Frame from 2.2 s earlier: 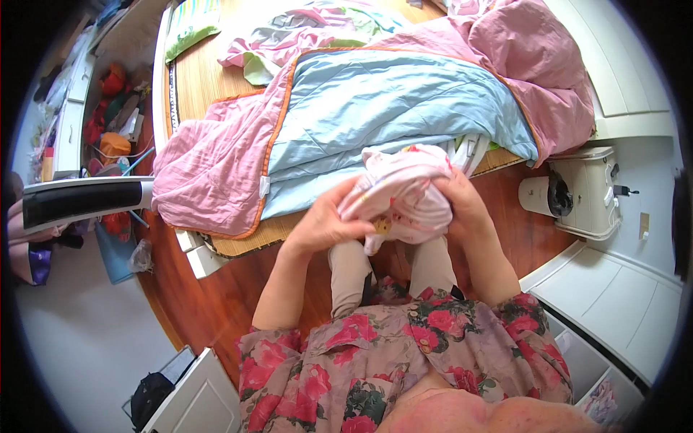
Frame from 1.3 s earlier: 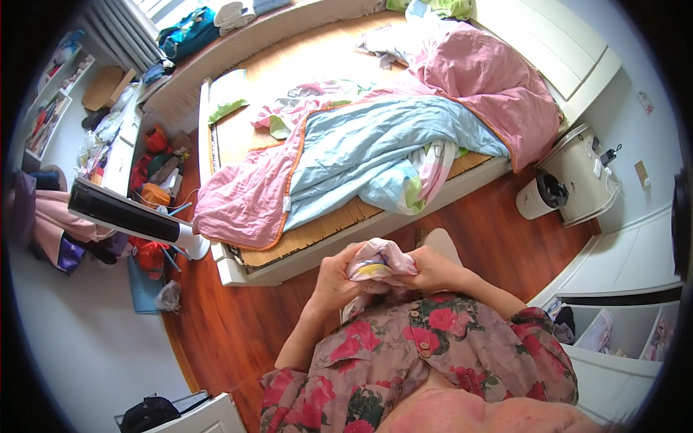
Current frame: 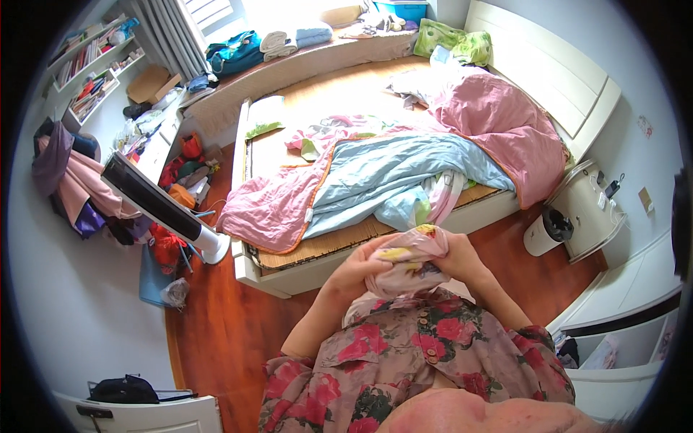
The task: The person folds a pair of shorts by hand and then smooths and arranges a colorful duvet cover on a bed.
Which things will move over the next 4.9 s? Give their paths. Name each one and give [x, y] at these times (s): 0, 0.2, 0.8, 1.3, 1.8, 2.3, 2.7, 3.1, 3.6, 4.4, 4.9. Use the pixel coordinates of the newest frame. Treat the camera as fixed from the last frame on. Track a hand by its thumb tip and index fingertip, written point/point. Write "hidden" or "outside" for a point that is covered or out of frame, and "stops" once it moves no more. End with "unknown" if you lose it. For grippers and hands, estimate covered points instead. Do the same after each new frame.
pink cartoon-print shorts: [409, 260] [415, 258] [412, 249] [407, 255] [415, 245] [421, 252] [428, 256] [399, 252] [404, 259] [370, 257] [398, 236]
left hand: [391, 267]/[404, 234] [402, 278]/[399, 229] [401, 270]/[403, 219] [391, 248]/[414, 222] [394, 239]/[396, 217] [398, 257]/[405, 230] [405, 256]/[413, 250] [369, 240]/[382, 221] [373, 273]/[402, 244] [376, 247]/[391, 224] [324, 241]/[332, 234]
right hand: [424, 257]/[421, 239] [429, 254]/[418, 242] [428, 249]/[419, 239] [422, 248]/[418, 233] [438, 260]/[427, 228] [445, 245]/[430, 229] [440, 229]/[428, 216] [421, 265]/[405, 253] [424, 227]/[410, 225] [422, 257]/[406, 257] [514, 192]/[503, 189]

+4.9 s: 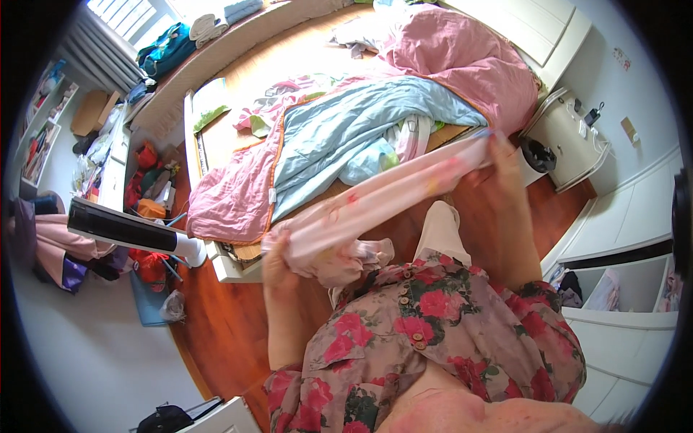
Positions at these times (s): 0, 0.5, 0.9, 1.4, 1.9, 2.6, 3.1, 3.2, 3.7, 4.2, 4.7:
pink cartoon-print shorts: [363, 211] [418, 215] [388, 206] [402, 227] [381, 155] [370, 187] [375, 219] [368, 216] [371, 164] [380, 151] [388, 164]
left hand: [286, 231]/[293, 220] [203, 246]/[207, 231] [326, 183]/[335, 175] [382, 204]/[384, 200] [300, 142]/[291, 139] [305, 134]/[315, 130] [332, 174]/[336, 174] [301, 168]/[305, 174] [306, 169]/[316, 162] [306, 140]/[310, 135] [317, 162]/[321, 158]
right hand: [493, 139]/[478, 136] [594, 168]/[584, 160] [522, 157]/[518, 142] [422, 227]/[414, 223] [452, 97]/[455, 86] [427, 149]/[424, 146] [415, 199]/[408, 193] [437, 202]/[436, 201] [427, 117]/[432, 111] [447, 107]/[448, 96] [445, 116]/[446, 108]

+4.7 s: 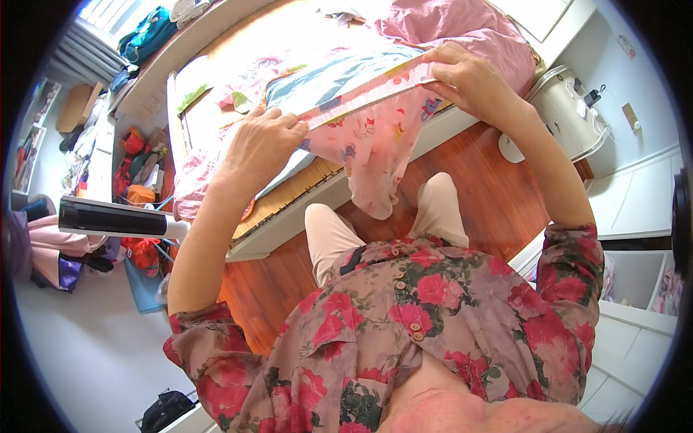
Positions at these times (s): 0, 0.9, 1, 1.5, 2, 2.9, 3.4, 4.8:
pink cartoon-print shorts: [370, 135] [366, 153] [371, 155] [353, 115] [321, 200] [390, 171] [389, 167] [337, 141]
left hand: [292, 136]/[296, 131] [268, 134]/[268, 128] [267, 156]/[276, 142] [303, 137]/[291, 120] [339, 196]/[334, 176] [325, 167]/[331, 159] [360, 174]/[372, 172] [270, 130]/[278, 132]
right hand: [435, 82]/[436, 73] [456, 109]/[455, 103] [465, 115]/[464, 107] [453, 32]/[426, 22] [358, 158]/[343, 159] [414, 121]/[401, 117] [412, 126]/[398, 123] [394, 105]/[384, 112]

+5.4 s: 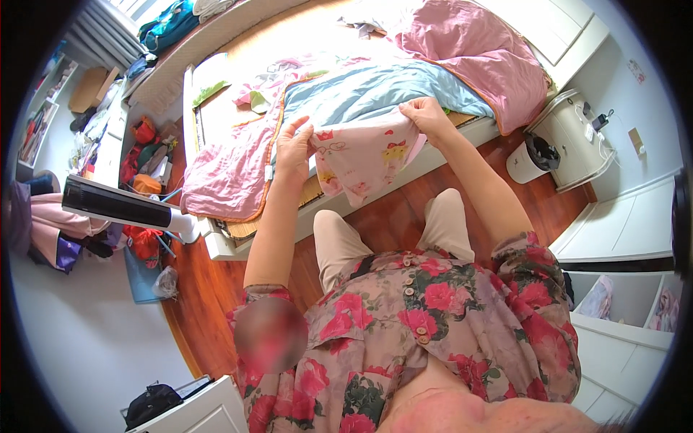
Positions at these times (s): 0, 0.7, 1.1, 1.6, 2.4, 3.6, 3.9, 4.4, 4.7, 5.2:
pink cartoon-print shorts: [365, 155] [372, 172] [424, 171] [377, 210] [373, 254] [325, 220] [184, 131] [202, 123] stops
left hand: [310, 126]/[309, 118] [332, 173]/[327, 171] [393, 225]/[374, 175] [335, 174]/[345, 177] [348, 233]/[354, 224] [294, 197]/[301, 191] [179, 128]/[186, 126] [305, 182]/[291, 167] [331, 185]/[323, 162] [383, 202]/[377, 176]
right hand: [398, 107]/[400, 114] [402, 141]/[396, 134] [401, 131]/[396, 109] [395, 191]/[375, 182] [395, 248]/[382, 243] [354, 201]/[349, 206] [362, 187]/[357, 193] [394, 164]/[396, 161] [383, 189]/[377, 192] [411, 196]/[404, 199]

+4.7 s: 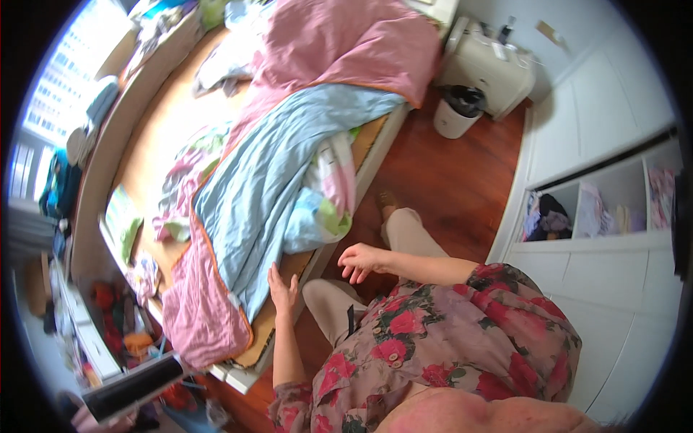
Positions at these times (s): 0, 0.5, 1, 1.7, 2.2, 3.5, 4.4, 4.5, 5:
left hand: [294, 277]/[272, 262] [352, 272]/[331, 251] [362, 263]/[356, 251] [407, 181]/[401, 176] [489, 96]/[482, 94] [515, 69]/[506, 71] [473, 98]/[462, 99] [437, 116]/[426, 119] [415, 200]/[406, 207]
right hand: [344, 261]/[341, 264] [375, 255]/[370, 260] [384, 253]/[379, 258] [457, 189]/[451, 195] [524, 116]/[520, 119] [501, 68]/[493, 59] [484, 112]/[488, 117] [452, 103]/[456, 107] [330, 103]/[320, 98]

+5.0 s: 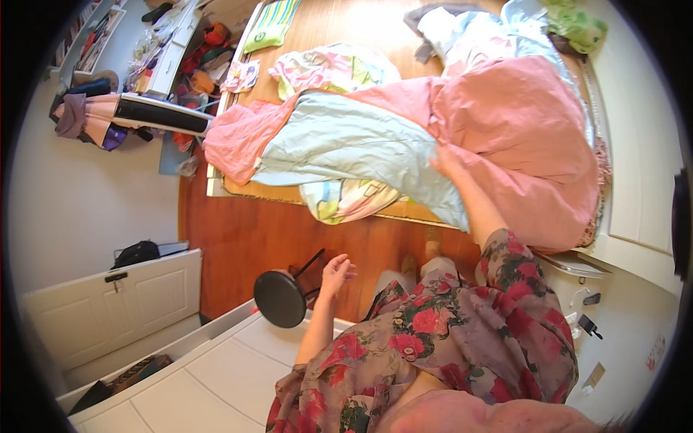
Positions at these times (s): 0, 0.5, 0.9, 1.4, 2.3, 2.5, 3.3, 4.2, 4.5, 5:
pink and light blue quilt with orange trim: [395, 141] [373, 141] [345, 144] [329, 156] [337, 152] [329, 154] [347, 159] [348, 156] [330, 172] [338, 177]
pastel multicolored duvet cover: [330, 68] [330, 68] [324, 77] [308, 72] [320, 83] stops
left hand: [345, 263]/[344, 257] [346, 248]/[348, 246] [330, 191]/[337, 191] [233, 197]/[238, 176] [284, 196]/[278, 180] [270, 199]/[263, 179] [278, 177]/[273, 157] [288, 164]/[280, 140] [293, 192]/[303, 172] [283, 216]/[286, 207]
right hand: [424, 162]/[429, 148] [404, 162]/[401, 159] [350, 260]/[347, 263] [369, 221]/[363, 204] [358, 123]/[354, 112] [336, 115]/[332, 102] [353, 135]/[356, 122] [338, 155]/[341, 153] [314, 186]/[313, 185] [348, 153]/[352, 155]

